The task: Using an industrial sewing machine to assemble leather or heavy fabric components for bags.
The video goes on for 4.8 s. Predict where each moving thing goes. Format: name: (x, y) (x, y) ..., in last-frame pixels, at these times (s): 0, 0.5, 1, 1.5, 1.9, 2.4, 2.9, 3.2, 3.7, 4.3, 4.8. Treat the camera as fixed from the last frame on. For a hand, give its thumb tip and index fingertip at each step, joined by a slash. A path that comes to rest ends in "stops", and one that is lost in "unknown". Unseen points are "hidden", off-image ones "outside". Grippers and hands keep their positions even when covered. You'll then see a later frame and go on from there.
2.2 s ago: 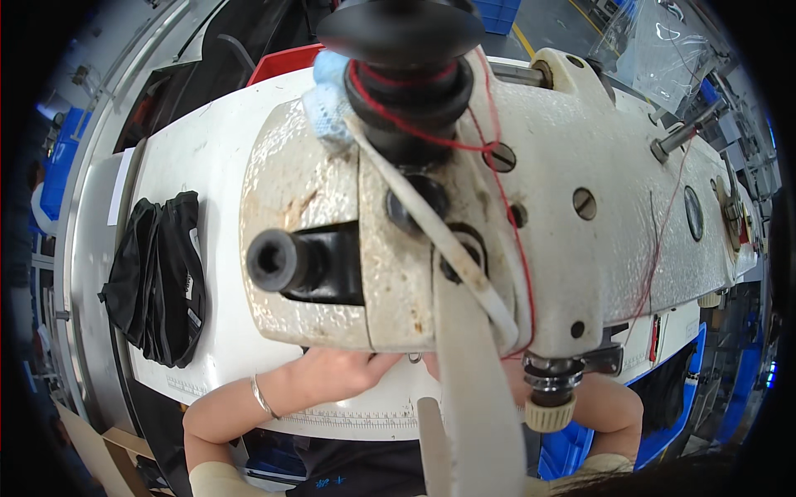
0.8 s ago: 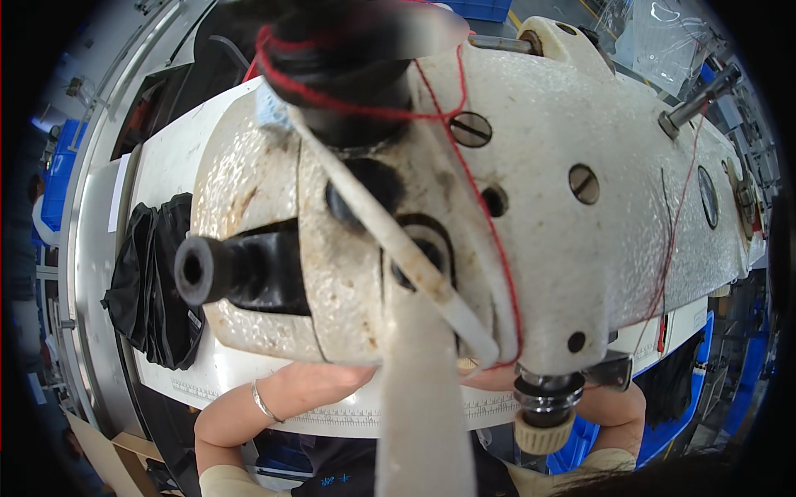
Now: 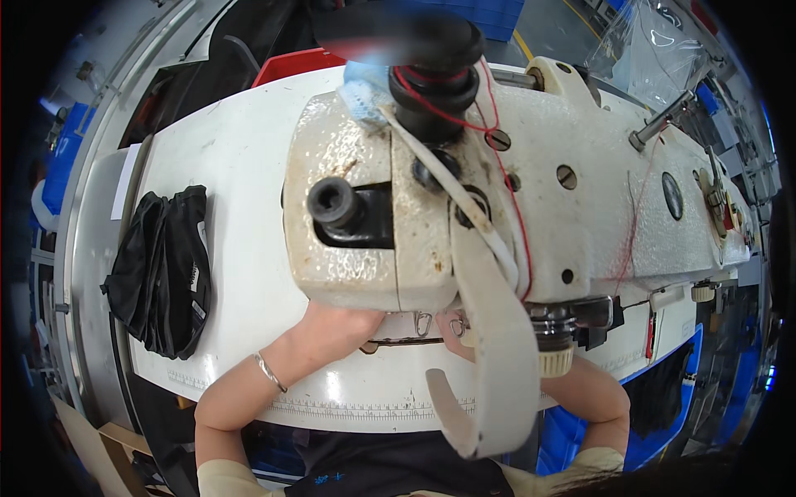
black fabric pouch: hidden (327, 193) (310, 390) (665, 407) (575, 397) hidden hidden hidden hidden hidden hidden
stack of black fabric pouches: (160, 272) (160, 272) (160, 272) (160, 272) (160, 272) (160, 272) (155, 272) (149, 278) (140, 289) (167, 266) (159, 273)
black fabric pouch: hidden hidden hidden hidden hidden hidden hidden hidden hidden (90, 180) (278, 376)
left hand: (376, 317)/(390, 300) (383, 293)/(395, 271) (440, 492)/(417, 481) (395, 404)/(421, 391) (407, 403)/(428, 390) (285, 420)/(287, 423) (128, 332)/(120, 307) (123, 318)/(110, 302) (200, 359)/(142, 331) (179, 327)/(178, 288) (273, 372)/(272, 358)
right hand: (439, 334)/(429, 320) (455, 307)/(438, 301) (340, 418)/(318, 368) (641, 452)/(659, 429) (546, 402)/(558, 381) (527, 405)/(524, 395) (197, 336)/(168, 309) (199, 347)/(179, 326) (167, 359)/(131, 326) (133, 78)/(141, 132) (314, 433)/(293, 408)

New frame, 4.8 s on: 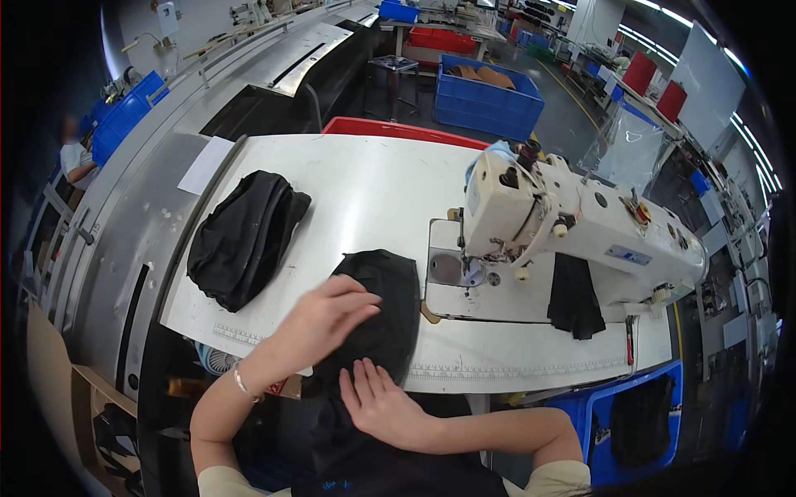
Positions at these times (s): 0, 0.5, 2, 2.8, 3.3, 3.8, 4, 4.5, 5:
black fabric pouch: (369, 321) (344, 316) (416, 293) (416, 284) stops
left hand: (366, 317)/(367, 306) (348, 285)/(350, 270) (428, 252)/(440, 235) (555, 297)/(570, 276) (552, 255)/(548, 253) (560, 257)/(559, 255) (563, 258)/(561, 256) (560, 257)/(560, 258) (532, 436)/(519, 437)
right hand: (362, 401)/(352, 370) (400, 384)/(380, 360) (462, 347)/(454, 331) (562, 255)/(565, 239) (570, 264)/(572, 251) (575, 273)/(576, 264) (570, 275)/(572, 266) (592, 286)/(593, 262) (558, 444)/(547, 430)

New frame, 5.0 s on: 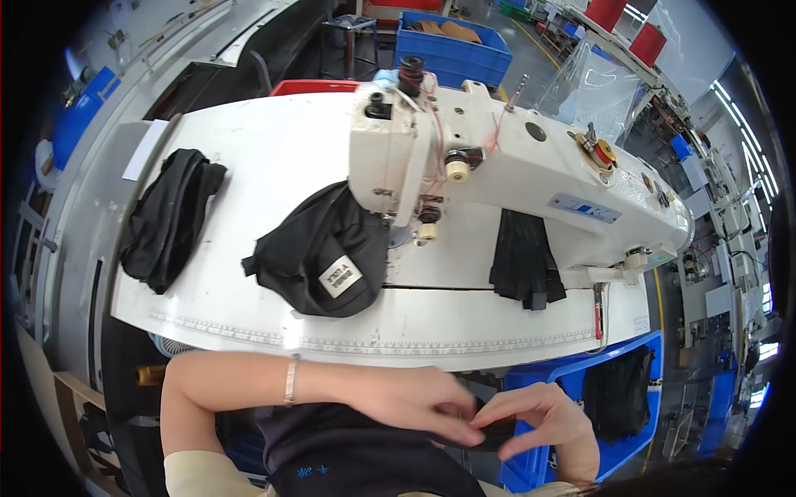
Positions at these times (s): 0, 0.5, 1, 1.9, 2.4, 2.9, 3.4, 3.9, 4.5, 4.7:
black fabric pouch: (321, 253) (321, 253) (321, 253) (321, 253) (303, 221) (308, 216) (269, 225) (262, 223) stops
black zipper strip: (493, 429) (350, 382) (349, 387) (375, 414) (394, 309) (391, 318) (387, 324) (380, 335) stops
left hand: (461, 430)/(451, 426) (339, 395)/(334, 372) (312, 374)/(305, 357) (362, 347)/(366, 329) (369, 270)/(363, 261) (390, 277)/(375, 256) (340, 281)/(356, 263) (351, 290)/(370, 271) (355, 295)/(372, 280) (351, 293)/(368, 279)
right hand: (495, 441)/(479, 425) (360, 400)/(361, 361) (386, 395)/(391, 389) (376, 416)/(371, 410) (418, 284)/(407, 260) (409, 287)/(405, 259) (393, 300)/(390, 288) (387, 309)/(383, 291) stops

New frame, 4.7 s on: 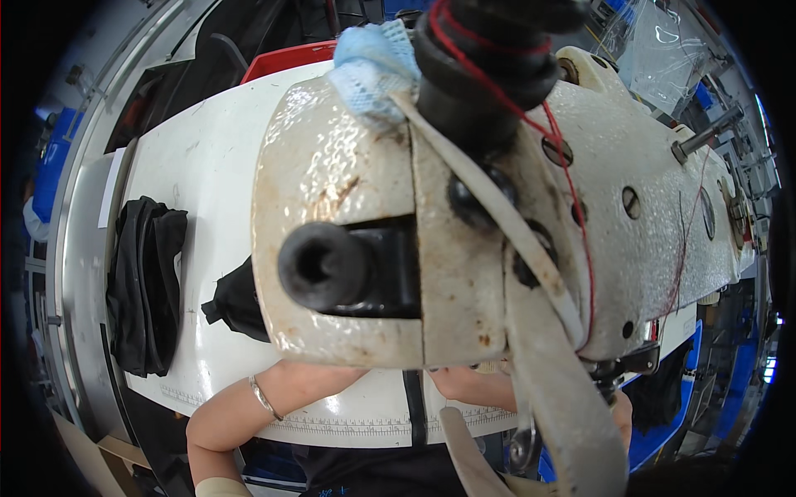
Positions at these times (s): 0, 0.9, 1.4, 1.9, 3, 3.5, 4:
black fabric pouch: (238, 301) (245, 311) (259, 316) (251, 293) (288, 339) (284, 362) (280, 364)
left hand: (374, 350)/(393, 330) (364, 350)/(390, 335) (380, 353)/(398, 329) (369, 333)/(387, 311) (379, 363)/(397, 341) (386, 371)/(397, 350) (379, 362)/(396, 344)
right hand: (422, 365)/(411, 341) (422, 376)/(408, 344) (429, 355)/(407, 330) (443, 339)/(419, 327) (437, 363)/(423, 349) (432, 386)/(430, 373) (425, 377)/(418, 360)

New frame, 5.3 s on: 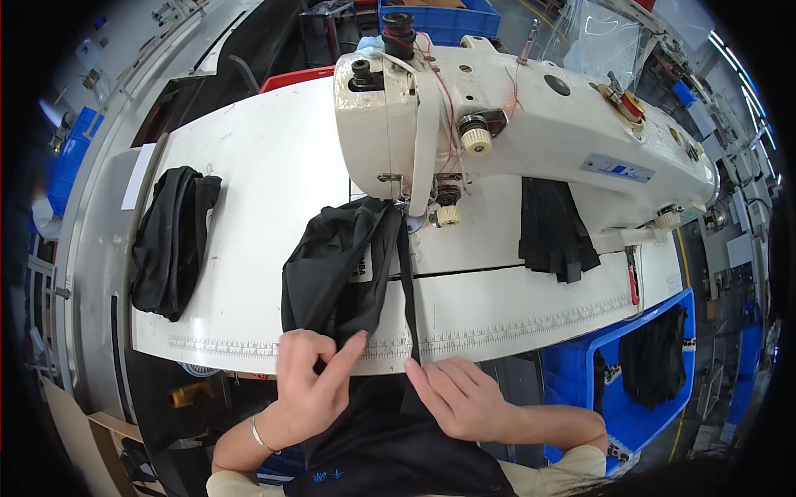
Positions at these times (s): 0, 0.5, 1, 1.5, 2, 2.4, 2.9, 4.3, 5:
black fabric pouch: (338, 272) (344, 232) (345, 280) (346, 280) (347, 281) (345, 281) hidden hidden (303, 164)
black zipper strip: (408, 298) (404, 296) (409, 303) (408, 300) (409, 301) (406, 294) (404, 297) (422, 290) (447, 330)
left hand: (333, 363)/(351, 340) (322, 300)/(343, 277) (380, 382)/(396, 357) (385, 372)/(398, 352) (384, 377)/(402, 353) (385, 358)/(403, 334) (382, 283)/(400, 265) (369, 289)/(390, 265) (371, 242)/(376, 229)
right hand: (426, 392)/(414, 363) (435, 396)/(423, 372) (431, 395)/(420, 372) (429, 396)/(419, 372) (430, 397)/(420, 374) (430, 387)/(419, 362) (422, 307)/(410, 289) (428, 279)/(418, 259) (427, 271)/(417, 255)

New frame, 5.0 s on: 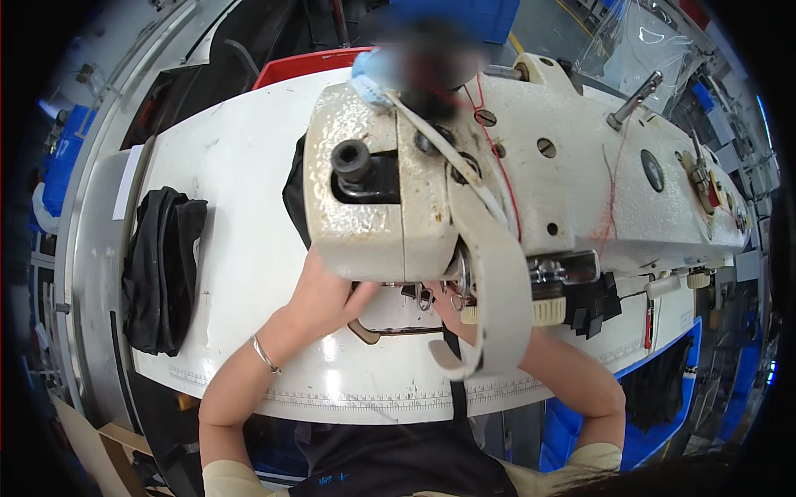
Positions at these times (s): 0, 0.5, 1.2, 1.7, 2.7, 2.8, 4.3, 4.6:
black fabric pouch: (295, 193) (317, 380) (265, 320) (263, 279) (292, 242) (291, 247) (297, 292) (296, 284)
black zipper strip: (455, 373) (379, 412) (389, 373) (386, 348) (413, 353) (412, 352) (410, 326) (410, 326)
left hand: (377, 285)/(383, 271) (348, 363)/(358, 345) (368, 322)/(367, 293) (359, 249)/(380, 237) (256, 314)/(263, 285) (247, 303)/(250, 274) (320, 332)/(340, 297) (360, 303)/(361, 282)
right hand: (438, 307)/(427, 290) (403, 412)/(393, 401) (386, 331)/(375, 324) (409, 327)/(389, 308) (411, 456)/(392, 441) (407, 456)/(391, 442) (366, 353)/(359, 329) (352, 407)/(322, 366)

